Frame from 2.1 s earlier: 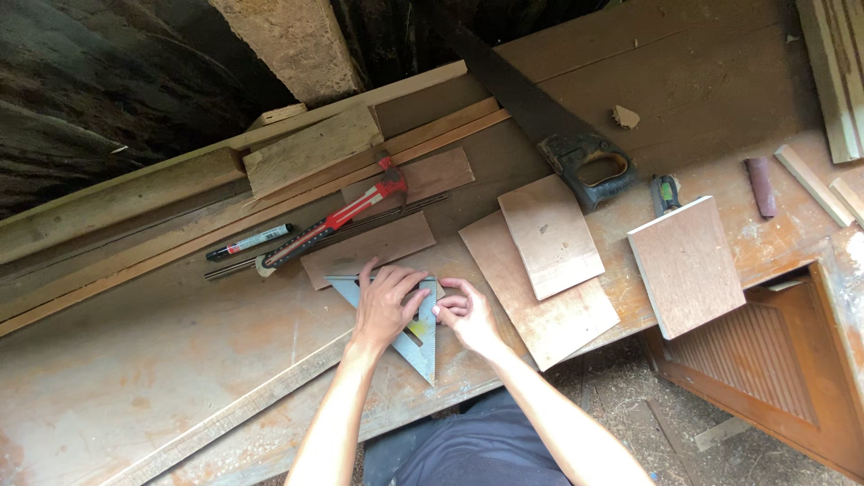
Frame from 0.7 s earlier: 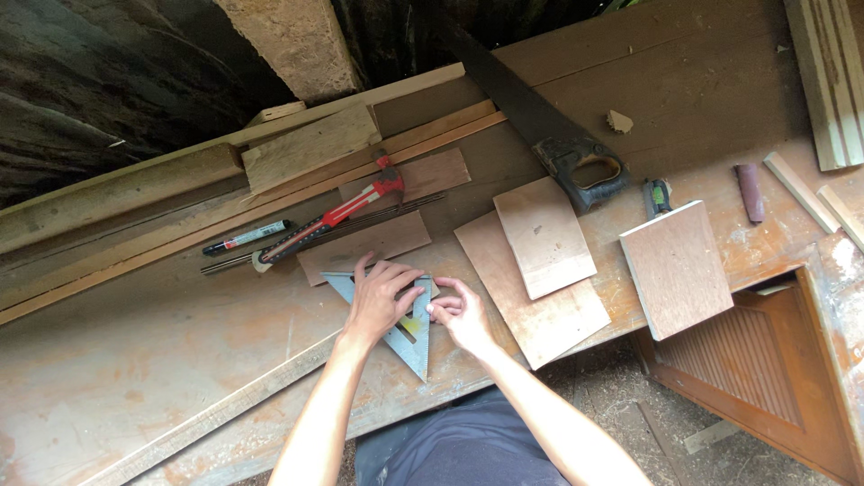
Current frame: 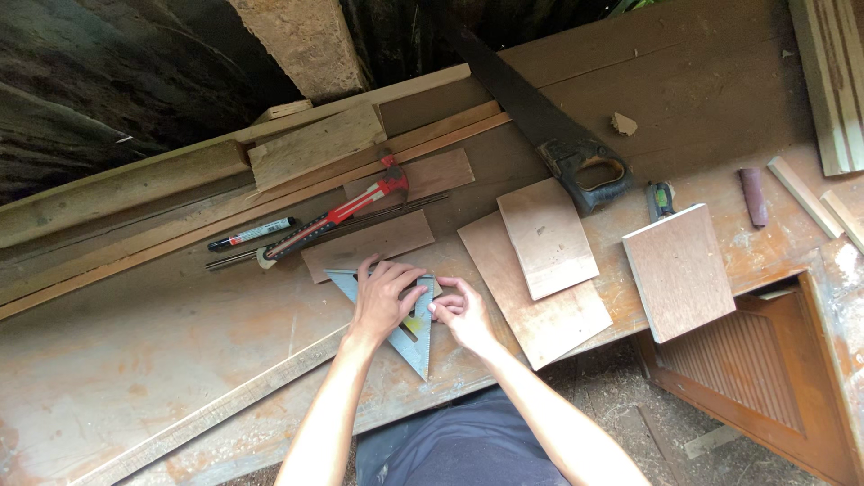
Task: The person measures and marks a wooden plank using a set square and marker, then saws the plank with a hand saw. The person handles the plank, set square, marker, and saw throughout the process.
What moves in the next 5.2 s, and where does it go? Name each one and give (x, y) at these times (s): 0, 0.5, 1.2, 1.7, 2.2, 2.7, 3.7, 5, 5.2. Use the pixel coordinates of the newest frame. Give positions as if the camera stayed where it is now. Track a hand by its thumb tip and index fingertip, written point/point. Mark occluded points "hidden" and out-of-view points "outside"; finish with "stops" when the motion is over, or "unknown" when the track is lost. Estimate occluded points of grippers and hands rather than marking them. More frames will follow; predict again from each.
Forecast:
metal triangular set square: (400, 312) (400, 312) (396, 310) (395, 315) (367, 317) (367, 317) (367, 317) (420, 320) (417, 315)
white marker with black cap: (252, 234) (252, 234) (252, 234) (252, 234) (252, 234) (252, 242) (277, 228) (549, 299) (511, 306)
left hand: (425, 290)/(421, 272) (425, 291)/(421, 272) (422, 292)/(420, 275) (418, 293)/(411, 279) (296, 299)/(282, 286) (270, 309)/(249, 294) (275, 318)/(240, 298) (430, 297)/(440, 289) (441, 305)/(438, 284)
right hand: (431, 306)/(438, 282) (431, 306)/(439, 281) (429, 250)/(432, 236) (364, 250)/(365, 240) (280, 236)/(274, 224) (261, 244)/(268, 233) (292, 223)/(293, 212) (524, 287)/(515, 293) (493, 298)/(485, 299)

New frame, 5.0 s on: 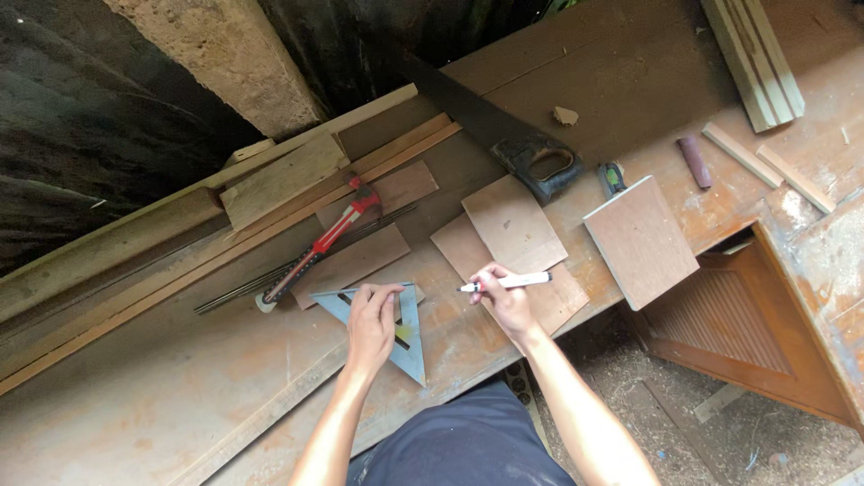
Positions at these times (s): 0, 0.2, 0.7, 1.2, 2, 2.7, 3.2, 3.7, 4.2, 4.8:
metal triangular set square: (386, 320) (384, 316) (383, 315) (384, 313) (383, 313) (380, 318) (380, 318) (380, 318) (379, 325) (269, 352)
white marker with black cap: (508, 282) (476, 295) (460, 289) (448, 291) (448, 314) (471, 290) (456, 302) (458, 304) (458, 234) (458, 234)
long narrow wooden plank: (277, 409) (277, 409) (277, 409) (277, 409) (277, 409) (277, 409) (277, 409) (277, 409) (277, 409) (236, 434)
left hand: (391, 296)/(399, 287) (403, 303)/(397, 283) (414, 311)/(405, 276) (413, 310)/(403, 277) (412, 307)/(402, 274) (397, 299)/(387, 272) (421, 325)/(409, 290) (430, 331)/(426, 307) (382, 355)/(364, 321) (270, 351)/(247, 350)
right hand: (481, 274)/(475, 281) (456, 290)/(449, 292) (439, 283)/(434, 280) (426, 281)/(428, 278) (426, 302)/(429, 299) (451, 283)/(447, 289) (438, 296)/(442, 307) (437, 293)/(441, 312) (442, 291)/(453, 261) (415, 322)/(415, 290)

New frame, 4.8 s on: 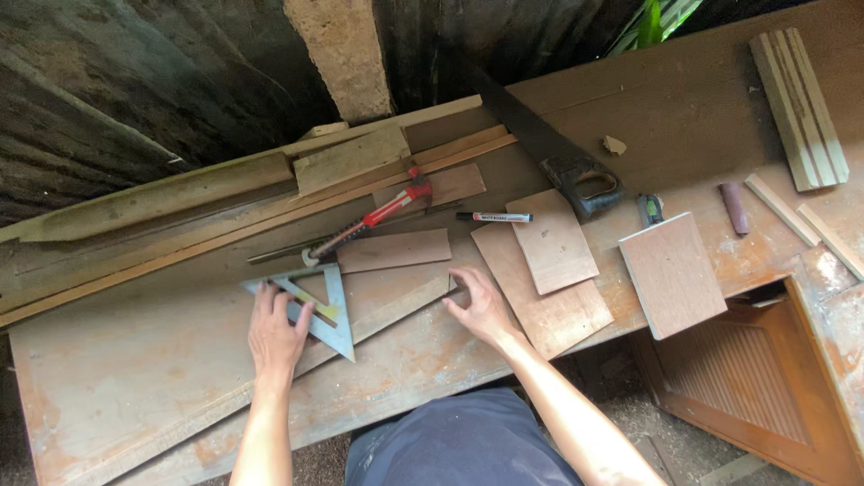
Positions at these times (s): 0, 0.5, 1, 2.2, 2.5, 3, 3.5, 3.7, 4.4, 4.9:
long narrow wooden plank: (263, 382) (259, 396) (318, 374) (440, 374) (443, 368) (519, 406) (650, 430) (661, 417) (767, 398) (805, 448)
hand saw with dark handle: (540, 139) (540, 139) (540, 139) (608, 208) (671, 286) (712, 432) (796, 449) (809, 447) outside outside
left hand: (312, 305)/(292, 300) (383, 324)/(365, 297) (475, 320)/(449, 303) (572, 354)/(553, 340) (570, 382)/(564, 362) (664, 465)/(644, 451) outside/(834, 483) outside/(852, 461) outside outside
right hand: (448, 300)/(452, 270) (442, 320)/(440, 292) (496, 311)/(491, 272) (650, 282)/(649, 284) (673, 412)/(658, 407) outside outside outside outside outside

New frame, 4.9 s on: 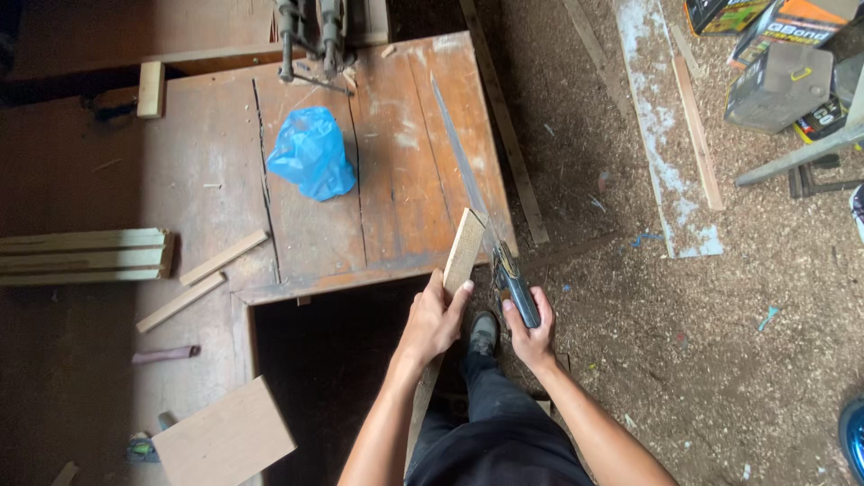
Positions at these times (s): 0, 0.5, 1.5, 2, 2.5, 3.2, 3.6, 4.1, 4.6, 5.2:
long narrow wooden plank: (432, 351) (482, 273) (457, 235) (366, 245) (373, 222) (356, 206) (345, 180) (323, 180) (337, 157) (326, 126)
hand saw with dark handle: (479, 209) (525, 150) (536, 121) (532, 112) (531, 118) (519, 94) (498, 68) (477, 30) outside outside
left hand: (469, 280)/(455, 290) (510, 199)/(492, 217) (500, 169)/(481, 190) (482, 191)/(465, 188) (476, 169)/(455, 161) (423, 178)/(407, 165) (407, 145)/(391, 135) (381, 154)/(356, 152) (384, 128)/(360, 129) (385, 93)/(360, 98)
right hand: (506, 301)/(514, 301) (546, 241)/(553, 242) (550, 215)/(556, 215) (535, 207)/(542, 205) (537, 208)/(542, 208) (532, 183)/(538, 183) (518, 158)/(525, 159) (502, 124)/(509, 121) (519, 77)/(524, 73) (508, 40)/(514, 39)

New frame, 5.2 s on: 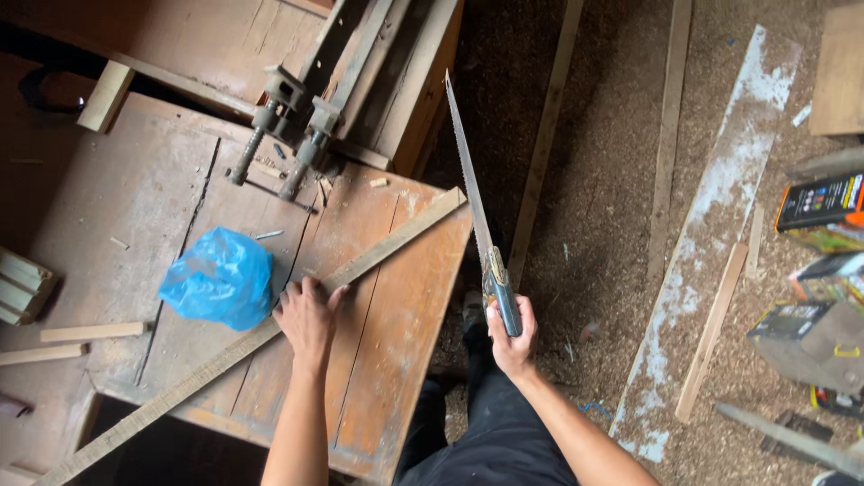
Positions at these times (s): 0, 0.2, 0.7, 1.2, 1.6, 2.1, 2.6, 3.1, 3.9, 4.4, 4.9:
long narrow wooden plank: (257, 337) (260, 320) (327, 271) (343, 262) (340, 264) (350, 257) stops
hand saw with dark handle: (478, 213) (475, 199) (484, 178) (486, 174) (484, 169) (486, 165) (485, 164) (485, 166) (480, 165) (487, 179) (479, 171)
left hand: (345, 289)/(316, 284) (346, 278)/(315, 274) (447, 192)/(431, 164) (453, 182)/(447, 155) (443, 174)/(435, 157) (431, 178)/(424, 169) (440, 178)/(426, 172) (449, 187)/(432, 175) stops
right hand: (491, 310)/(498, 309) (485, 295)/(492, 293) (495, 278)/(502, 276) (497, 272)/(507, 273) (493, 268)/(502, 269) (494, 267)/(503, 269) (494, 264)/(503, 266) (488, 260)/(498, 264) (483, 260)/(492, 265) (495, 273)/(504, 275) (474, 255)/(483, 258)

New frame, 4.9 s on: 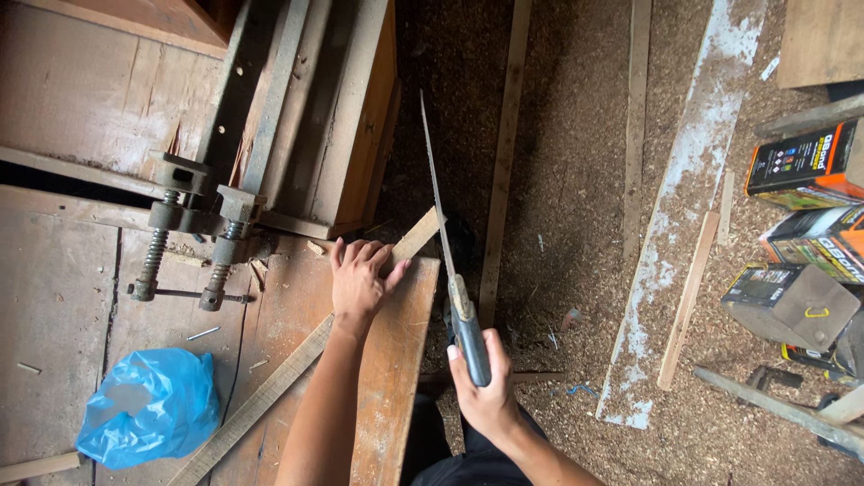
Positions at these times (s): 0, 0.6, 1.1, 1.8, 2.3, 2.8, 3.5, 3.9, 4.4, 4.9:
hand saw with dark handle: (447, 252) (448, 245) (446, 252) (451, 246) (450, 231) (452, 227) (445, 232) (446, 225) (445, 220) (439, 224)
left hand: (409, 260)/(387, 244) (408, 259)/(386, 242) (409, 258)/(386, 241) (409, 256)/(387, 238) (407, 253)/(385, 235) (405, 247)/(385, 228) (406, 246)/(393, 216) stops
right hand: (451, 352)/(460, 355) (468, 342)/(476, 345) (466, 360)/(474, 361) (468, 351)/(478, 353) (468, 329)/(477, 332) (465, 313)/(479, 323) (459, 328)/(474, 332) (466, 326)/(479, 330) (461, 312)/(475, 318) (452, 318)/(467, 321)

